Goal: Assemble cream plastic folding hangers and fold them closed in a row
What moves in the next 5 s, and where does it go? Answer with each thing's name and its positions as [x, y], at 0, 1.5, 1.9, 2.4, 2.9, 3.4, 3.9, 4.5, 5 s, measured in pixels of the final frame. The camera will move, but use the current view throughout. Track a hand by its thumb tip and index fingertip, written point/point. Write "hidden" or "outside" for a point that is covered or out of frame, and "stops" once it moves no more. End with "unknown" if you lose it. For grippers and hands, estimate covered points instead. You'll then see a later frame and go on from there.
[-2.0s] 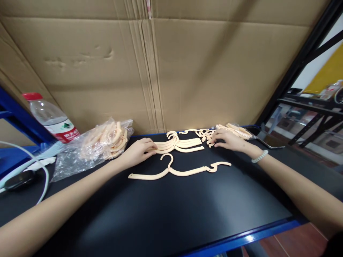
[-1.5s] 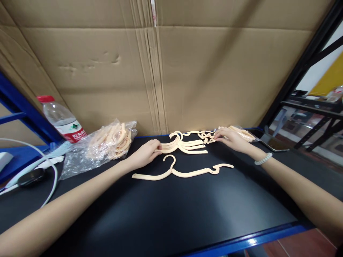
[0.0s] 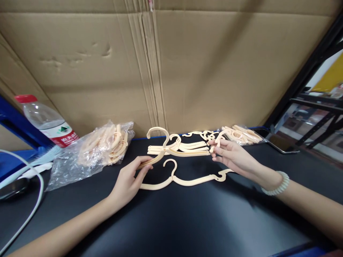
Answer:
cream folding hanger body: [165, 150] [169, 157] [172, 160] [168, 153] [162, 145] [173, 180] [175, 170] stops
small cream hanger end piece: [218, 141] [214, 148] [214, 150] [220, 145] [224, 142] [224, 178] [222, 167] [224, 168] [225, 167]
left hand: [150, 166]/[152, 162] [149, 167]/[154, 164] [149, 168]/[155, 166] [150, 169]/[154, 166] [149, 165]/[150, 160] [147, 193]/[143, 201] [150, 180]/[152, 186] [151, 180]/[154, 183] [162, 152]/[168, 142]
right hand: [214, 148]/[213, 147] [210, 158]/[211, 158] [210, 159]/[213, 160] [210, 156]/[215, 156] [220, 141]/[218, 140] [229, 178]/[229, 177] [226, 168]/[227, 169] [228, 170]/[231, 168] [190, 154]/[187, 147]

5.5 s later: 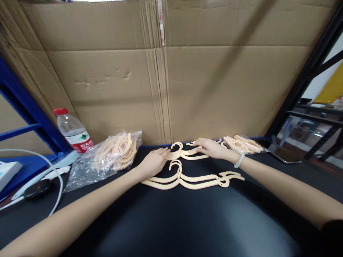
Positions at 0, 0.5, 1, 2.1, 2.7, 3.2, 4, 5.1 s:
cream folding hanger body: [180, 156] [180, 156] [181, 153] [173, 161] [174, 162] [175, 159] [180, 177] [183, 170]
small cream hanger end piece: hidden [218, 151] [227, 142] [222, 156] [221, 157] [223, 155] [228, 170] [221, 164]
left hand: [165, 158]/[170, 151] [164, 161]/[167, 159] [166, 156]/[167, 159] [160, 174]/[162, 169] [159, 175]/[163, 170] [160, 176]/[164, 170] [154, 187]/[153, 189] [160, 183]/[168, 175]
right hand: [197, 149]/[193, 147] [217, 155]/[215, 154] [224, 141]/[223, 143] [216, 160]/[219, 161] [216, 165]/[219, 167] [213, 165]/[217, 165] [229, 167]/[229, 166] [227, 174]/[221, 166]

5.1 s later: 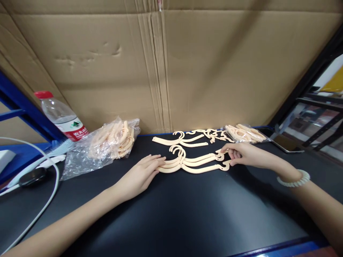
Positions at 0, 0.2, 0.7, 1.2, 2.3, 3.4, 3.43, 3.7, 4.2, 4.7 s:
cream folding hanger body: [180, 142] [180, 142] [179, 143] [179, 140] [170, 145] [179, 153] [179, 153] [177, 153] [174, 148] [174, 148]
small cream hanger end piece: hidden hidden [214, 133] [218, 124] [223, 141] [219, 144] [219, 144] [218, 144] [223, 141] [226, 140]
left hand: [158, 172]/[167, 164] [157, 166]/[165, 159] [166, 147]/[169, 145] [168, 141]/[169, 143] [162, 158]/[163, 152] [163, 160]/[167, 156] stops
right hand: [227, 163]/[222, 155] [229, 149]/[225, 147] [213, 135]/[209, 136] [216, 124]/[214, 125] [218, 147]/[220, 145] [215, 150]/[218, 154] [215, 150]/[218, 153] [215, 152]/[217, 155] [215, 150]/[217, 151] [220, 143]/[219, 145]

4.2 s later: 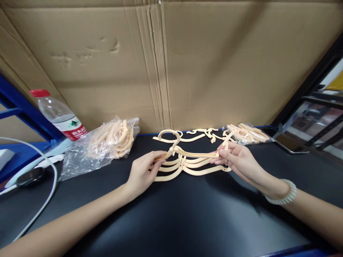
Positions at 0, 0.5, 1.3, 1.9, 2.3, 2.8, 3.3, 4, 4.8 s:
cream folding hanger body: [174, 148] [174, 148] [178, 154] [176, 150] [178, 154] [179, 154] [178, 150] [182, 155] [175, 147]
small cream hanger end piece: [226, 142] [229, 141] [224, 142] [228, 142] [227, 143] [227, 143] [229, 142] [226, 143] [233, 141]
left hand: [163, 160]/[165, 155] [163, 160]/[165, 156] [163, 161]/[167, 158] [164, 161]/[166, 158] [163, 161]/[166, 159] [163, 163]/[166, 161] [163, 163]/[166, 161] [164, 164]/[168, 165] [165, 163]/[167, 162]
right hand: [217, 151]/[219, 152] [222, 144]/[221, 146] [216, 152]/[219, 154] [222, 145]/[221, 147] [219, 152]/[220, 155] [218, 152]/[221, 154] [219, 152]/[222, 154] [219, 154]/[223, 157] [221, 149]/[221, 148]

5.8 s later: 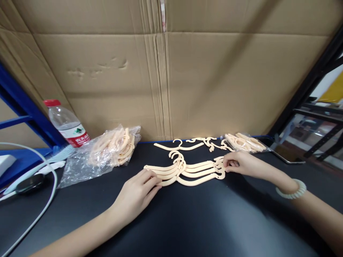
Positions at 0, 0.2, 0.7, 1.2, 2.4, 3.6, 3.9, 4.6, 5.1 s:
cream folding hanger: [177, 179] [177, 179] [177, 179] [177, 179] [177, 179] [177, 179] [177, 179] [177, 179] [179, 170]
cream folding hanger body: [178, 148] [178, 148] [179, 148] [177, 138] [171, 165] [172, 169] [169, 163] [177, 182] [178, 173]
small cream hanger end piece: hidden [222, 146] [214, 146] [219, 127] [218, 149] [219, 155] [223, 152] [231, 177] [223, 171]
left hand: [158, 184]/[162, 185] [158, 182]/[162, 179] [169, 149]/[175, 146] [169, 141]/[167, 141] [163, 172]/[163, 167] [163, 173]/[164, 170] [164, 172]/[164, 166] [163, 186]/[162, 189] [167, 180]/[165, 181]
right hand: [223, 169]/[226, 171] [223, 162]/[226, 163] [215, 149]/[210, 152] [224, 129]/[220, 127] [212, 165]/[214, 162] [211, 168]/[214, 165] [211, 164]/[213, 162] [235, 176]/[235, 173] [227, 168]/[228, 170]

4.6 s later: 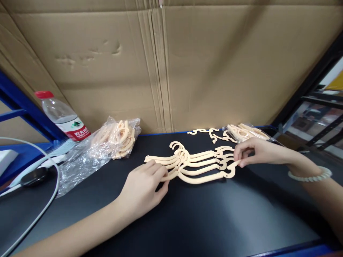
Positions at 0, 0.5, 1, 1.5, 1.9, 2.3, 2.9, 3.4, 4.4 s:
cream folding hanger: [181, 171] [180, 162] [181, 160] [180, 159] [185, 154] stops
cream folding hanger body: [183, 165] [182, 158] [182, 155] [182, 155] [186, 150] stops
cream folding hanger body: [185, 161] [185, 161] [185, 161] [183, 150] [187, 147] stops
cream folding hanger body: [185, 156] [185, 156] [185, 156] [183, 147] [187, 143] stops
cream folding hanger body: [178, 173] [179, 165] [179, 163] [179, 162] [183, 157] [183, 159] [183, 159] [183, 159] hidden
small cream hanger end piece: [228, 158] [222, 158] [226, 149] stops
small cream hanger end piece: [223, 149] [223, 149] [220, 143] [220, 143] [221, 142] stops
small cream hanger end piece: [234, 167] [225, 162] [229, 156] stops
small cream hanger end piece: hidden hidden hidden hidden [227, 135] [227, 135] [225, 135] [223, 135] [152, 170]
left hand: [165, 178]/[164, 180] [168, 172]/[166, 172] [167, 171]/[169, 168] [166, 169]/[170, 151] [173, 163]/[174, 148] [165, 175]/[172, 167] [163, 176]/[168, 177] [166, 183]/[171, 184] [172, 173]/[171, 171]
right hand: [237, 166]/[237, 164] [229, 159]/[230, 161] [230, 145]/[230, 148] [206, 169]/[200, 147] [210, 164]/[204, 144] [224, 139]/[218, 135] [224, 136]/[221, 137] [221, 136]/[222, 138] [169, 176]/[173, 172]

